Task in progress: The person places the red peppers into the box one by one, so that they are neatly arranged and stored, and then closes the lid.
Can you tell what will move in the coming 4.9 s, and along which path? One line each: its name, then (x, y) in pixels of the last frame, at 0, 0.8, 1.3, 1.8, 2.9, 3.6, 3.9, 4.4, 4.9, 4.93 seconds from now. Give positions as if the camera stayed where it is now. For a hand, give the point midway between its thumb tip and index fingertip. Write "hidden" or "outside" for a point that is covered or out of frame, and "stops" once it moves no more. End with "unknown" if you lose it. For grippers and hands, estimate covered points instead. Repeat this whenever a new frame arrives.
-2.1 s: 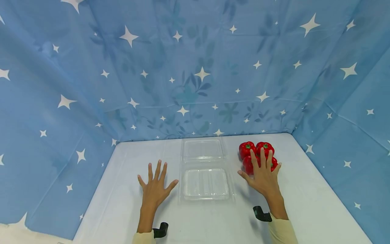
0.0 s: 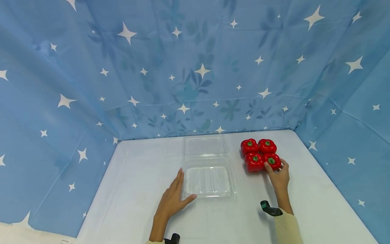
red bell pepper: (272, 162) (275, 165) (277, 166) (284, 165) (271, 155) (234, 160) (225, 164) (212, 170) (205, 174) (205, 174)
right hand: (279, 161) (282, 163) (287, 164) (296, 162) (279, 152) (239, 160) (229, 162) (215, 167) (206, 172) (206, 172)

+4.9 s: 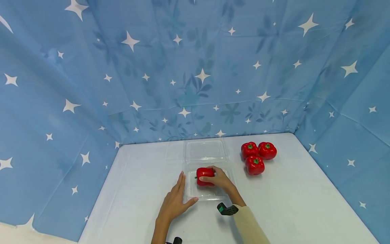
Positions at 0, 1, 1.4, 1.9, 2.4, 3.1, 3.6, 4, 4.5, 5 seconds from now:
red bell pepper: (205, 177) (201, 173) (199, 173) (197, 173) stops
right hand: (207, 175) (205, 170) (204, 170) (203, 170) (202, 170) (201, 173) (202, 174) (203, 174) (208, 173) (220, 162)

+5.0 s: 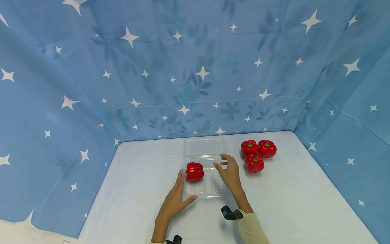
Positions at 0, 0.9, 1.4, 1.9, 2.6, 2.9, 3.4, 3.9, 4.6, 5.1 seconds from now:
red bell pepper: (255, 163) (255, 163) (255, 162) (255, 162) (258, 162) (258, 161) (253, 158) (244, 157) (226, 160) (222, 164)
right hand: (220, 160) (258, 156) (259, 162) (258, 163) (262, 163) (261, 161) (256, 158) (250, 158) (231, 161) (226, 165)

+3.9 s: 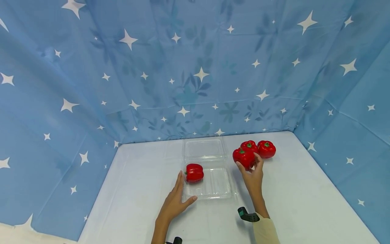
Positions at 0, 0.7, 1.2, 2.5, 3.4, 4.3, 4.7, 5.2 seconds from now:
red bell pepper: (244, 158) (226, 161) (221, 165) (215, 171) stops
right hand: (249, 158) (231, 162) (225, 166) (219, 171) (219, 170) (219, 171) (221, 169) (236, 162)

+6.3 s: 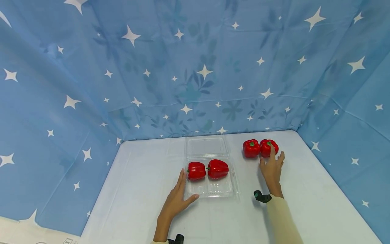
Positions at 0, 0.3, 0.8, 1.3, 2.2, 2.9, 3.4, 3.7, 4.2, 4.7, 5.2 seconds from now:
red bell pepper: (269, 148) (271, 150) (274, 152) (276, 153) (275, 153) (261, 156) (252, 157) (247, 158) (236, 161) (221, 166) (213, 173)
right hand: (272, 153) (273, 153) (281, 153) (282, 154) (282, 150) (266, 152) (256, 153) (251, 154) (240, 160) (226, 166) (216, 173)

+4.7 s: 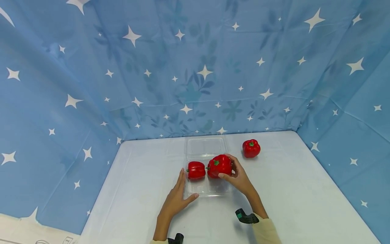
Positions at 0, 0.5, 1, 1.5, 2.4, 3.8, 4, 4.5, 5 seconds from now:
red bell pepper: (221, 166) (213, 172) (205, 180) (202, 182) (200, 182) stops
right hand: (226, 165) (216, 172) (207, 180) (204, 182) stops

